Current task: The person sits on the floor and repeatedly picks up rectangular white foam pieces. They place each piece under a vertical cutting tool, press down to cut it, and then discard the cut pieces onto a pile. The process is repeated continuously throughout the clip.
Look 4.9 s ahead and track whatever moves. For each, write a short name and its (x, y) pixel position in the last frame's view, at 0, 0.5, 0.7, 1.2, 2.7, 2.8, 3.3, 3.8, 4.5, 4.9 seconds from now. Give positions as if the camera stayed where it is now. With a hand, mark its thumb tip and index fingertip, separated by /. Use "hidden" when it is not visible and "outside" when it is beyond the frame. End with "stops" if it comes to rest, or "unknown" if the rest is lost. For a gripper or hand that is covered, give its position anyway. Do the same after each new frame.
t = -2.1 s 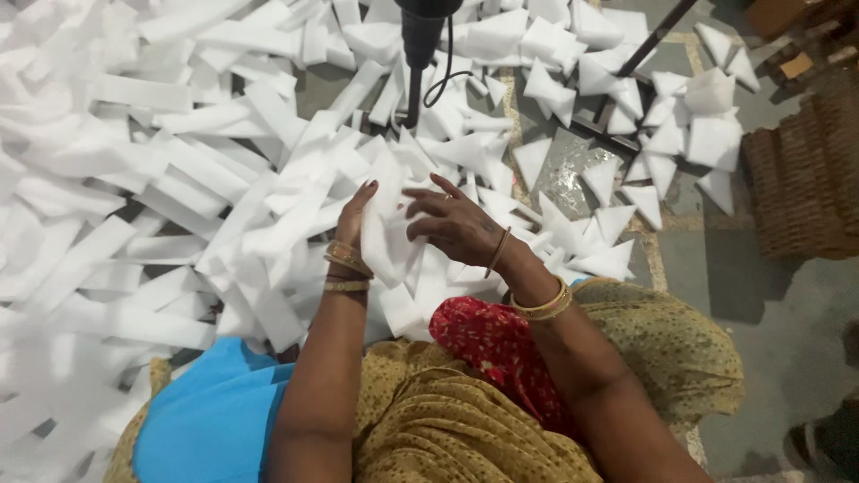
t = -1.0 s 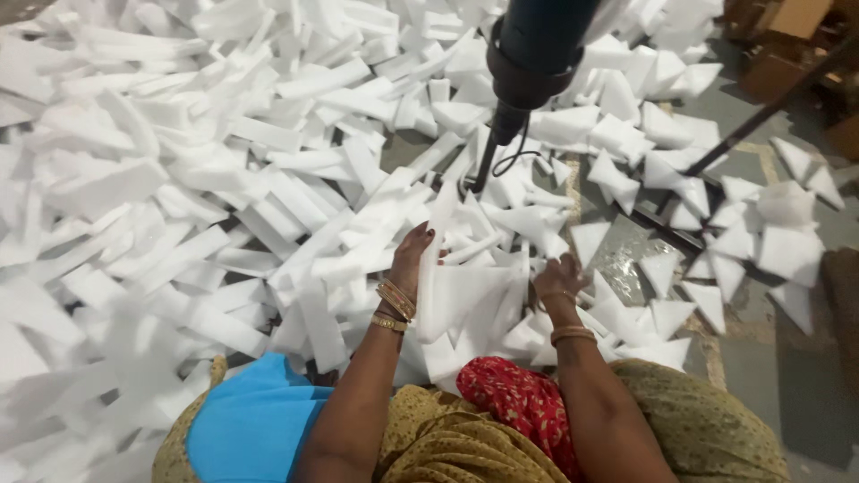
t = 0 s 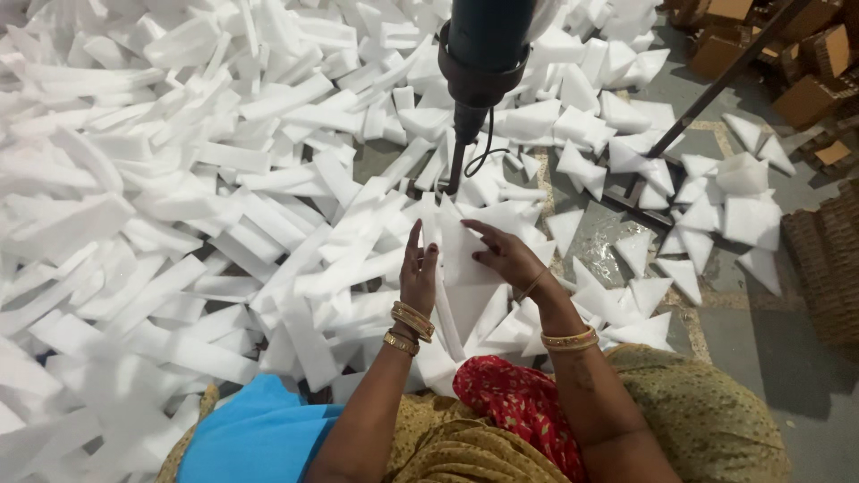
white foam strip with attached triangle: (448, 284) (455, 284) (455, 283) (463, 236) (444, 289) (447, 284) (346, 206) (149, 179) hidden hidden
white foam triangle: (467, 252) (470, 249) (470, 248) (477, 201) (459, 255) (459, 248) hidden hidden hidden hidden
left hand: (436, 248)/(417, 221) (434, 249)/(429, 222) (435, 247)/(432, 220) (437, 187)/(444, 178) (424, 246)/(418, 223) (431, 256)/(417, 234) (313, 230)/(280, 219) (174, 199)/(171, 190) (386, 322)/(380, 293) (359, 286)/(355, 272)
right hand: (476, 259)/(465, 222) (476, 248)/(471, 217) (476, 247)/(471, 214) (487, 194)/(477, 174) (458, 248)/(451, 220) (461, 242)/(456, 215) (481, 230)/(475, 217) (496, 237)/(489, 229) (509, 316)/(523, 293) (541, 298)/(532, 287)

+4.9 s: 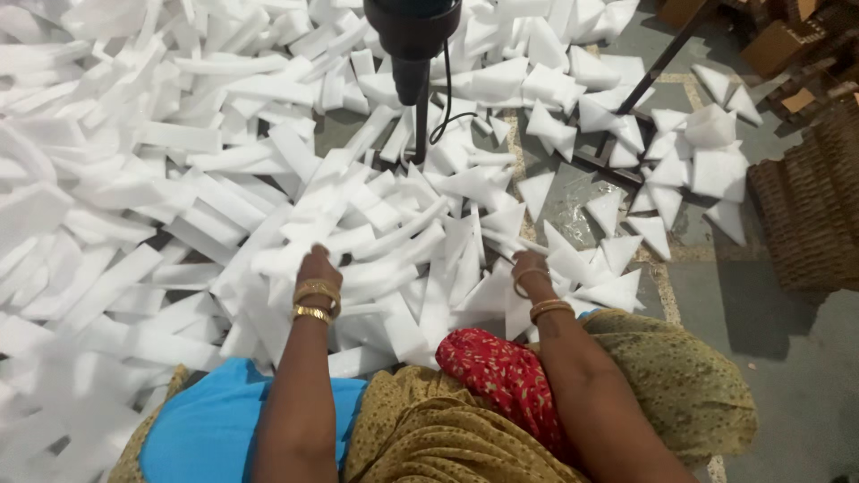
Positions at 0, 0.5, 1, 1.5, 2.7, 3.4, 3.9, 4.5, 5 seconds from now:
long white foam strip: (306, 241) (378, 273) (400, 291) (400, 292) (415, 191) (434, 237) (412, 285) (372, 259) (349, 249)
white foam triangle: hidden (433, 199) (413, 241) (413, 249) (433, 167) (445, 185) (426, 234) (398, 266) (387, 256)
left hand: (330, 268)/(325, 253) (328, 201)/(338, 189) (367, 212)/(367, 195) (358, 212)/(369, 199) (376, 110)/(401, 109) (390, 133)/(414, 133) (368, 193)/(383, 176) (348, 207)/(369, 202) (338, 216)/(335, 200)
right hand: (518, 265)/(510, 255) (478, 201)/(471, 186) (429, 236)/(428, 216) (424, 245)/(407, 215) (437, 165)/(428, 138) (455, 189)/(445, 154) (437, 239)/(423, 203) (421, 258)/(405, 257) (473, 239)/(472, 223)

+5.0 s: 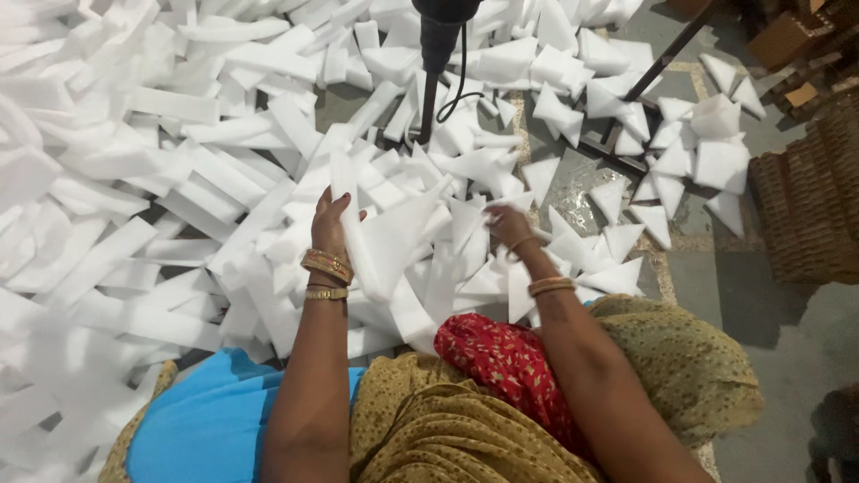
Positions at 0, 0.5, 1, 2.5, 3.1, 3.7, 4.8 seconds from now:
long white foam strip: (356, 231) (370, 242) hidden (411, 254) (447, 174) (420, 251) (408, 219)
white foam triangle: (395, 239) (405, 248) hidden (439, 274) (476, 193) (449, 272) hidden
white foam triangle: hidden hidden (438, 178) (432, 210) (485, 126) (446, 211) hidden
left hand: (346, 196)/(342, 179) (355, 199)/(355, 192) (364, 212)/(367, 191) (405, 208)/(386, 173) (431, 85)/(444, 67) (394, 200)/(395, 172) (384, 215)/(408, 201)
right hand: (479, 225)/(478, 209) (473, 250)/(469, 248) (456, 181)/(450, 169) (446, 211)/(434, 184) (491, 102)/(477, 73) (451, 203)/(435, 172) (493, 172)/(477, 152)

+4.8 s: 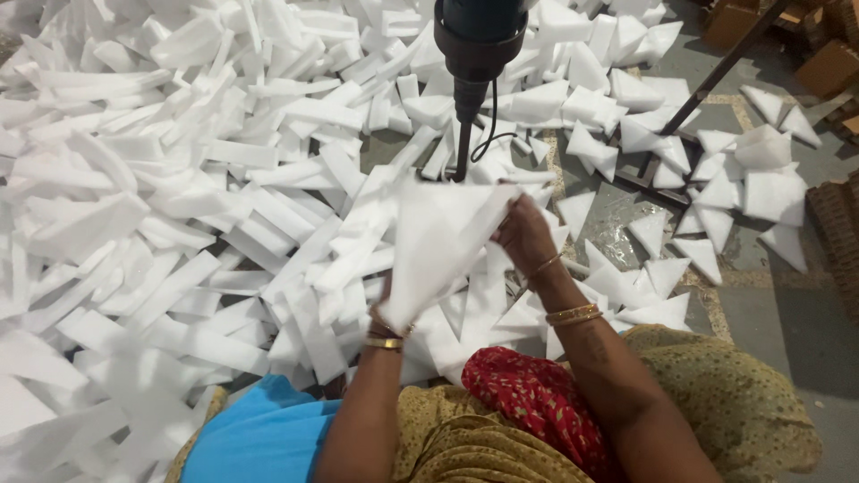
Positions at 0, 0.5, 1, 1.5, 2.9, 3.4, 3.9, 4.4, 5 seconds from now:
long white foam strip: (436, 248) (460, 264) (467, 283) (466, 276) (465, 260) (442, 257) (402, 236) (432, 247) (450, 255)
left hand: (414, 245)/(436, 232) (442, 264)/(421, 219) (462, 281)/(443, 228) (460, 273)/(442, 219) (457, 257)/(441, 202) (440, 262)/(434, 208) (383, 230)/(359, 199) (425, 249)/(400, 197) (443, 261)/(428, 212)
right hand: (514, 203)/(499, 185) (495, 213)/(493, 201) (470, 230)/(461, 219) (469, 218)/(456, 213) (462, 203)/(443, 189) (454, 227)/(452, 185) (409, 304)/(380, 301) (467, 207)/(457, 192) (466, 215)/(456, 198)

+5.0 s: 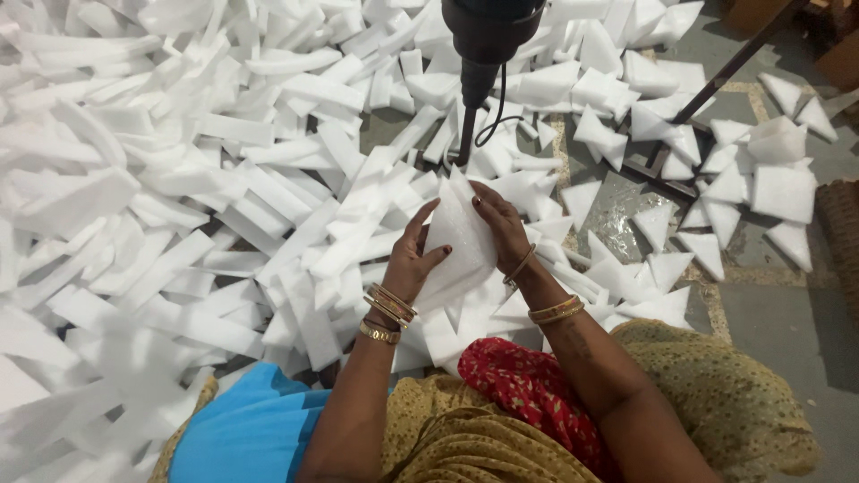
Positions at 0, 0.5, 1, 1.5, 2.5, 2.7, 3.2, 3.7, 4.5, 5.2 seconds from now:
long white foam strip: (458, 244) (466, 253) (465, 261) (465, 255) (464, 208) (462, 233) (463, 247) (462, 259) (440, 211) (456, 239)
left hand: (450, 251)/(438, 199) (461, 254)/(448, 207) (460, 260)/(448, 213) (461, 255)/(448, 208) (458, 205)/(442, 148) (458, 228)/(444, 177) (459, 247)/(450, 193) (462, 255)/(459, 199) (371, 204)/(340, 182) (418, 207)/(414, 178)
right hand: (476, 202)/(467, 184) (480, 206)/(469, 193) (477, 208)/(464, 198) (476, 199)/(464, 190) (468, 148)/(455, 136) (468, 180)/(453, 158) (471, 198)/(458, 173) (476, 200)/(461, 175) (496, 189)/(496, 177) (457, 219)/(452, 199)

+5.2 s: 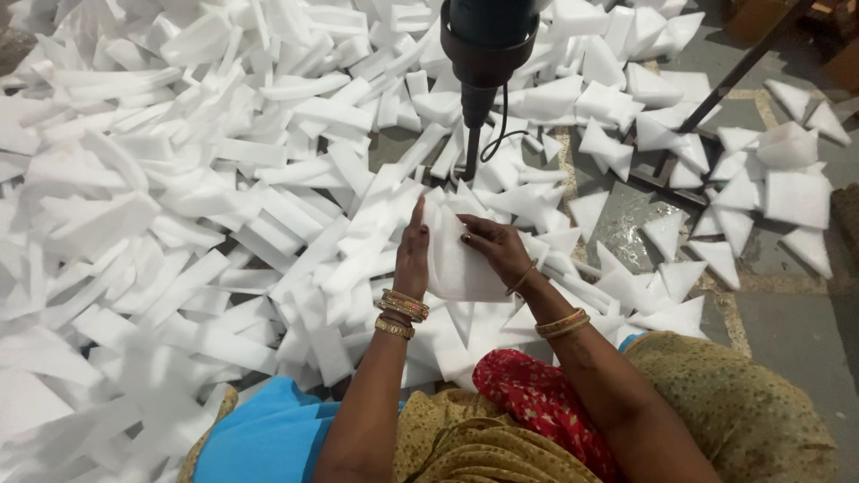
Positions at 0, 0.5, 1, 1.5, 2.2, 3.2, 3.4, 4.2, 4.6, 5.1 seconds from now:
long white foam strip: (463, 258) (479, 239) (499, 171) (493, 214) (479, 275) (482, 270) (482, 271) (451, 250) (453, 241) (595, 299)
left hand: (425, 226)/(421, 199) (449, 203)/(453, 180) (451, 118)/(461, 99) (449, 171)/(454, 150) (432, 232)/(441, 217) (442, 239)/(441, 210) (441, 235)/(438, 207) (389, 228)/(379, 189) (380, 224)/(375, 185) (398, 223)/(389, 209)
right hand: (464, 238)/(459, 218) (484, 220)/(480, 199) (499, 129)/(493, 112) (489, 178)/(486, 157) (468, 252)/(463, 228) (476, 243)/(469, 224) (470, 248)/(464, 226) (497, 266)/(498, 243) (501, 254)/(497, 229) (590, 238)/(573, 227)

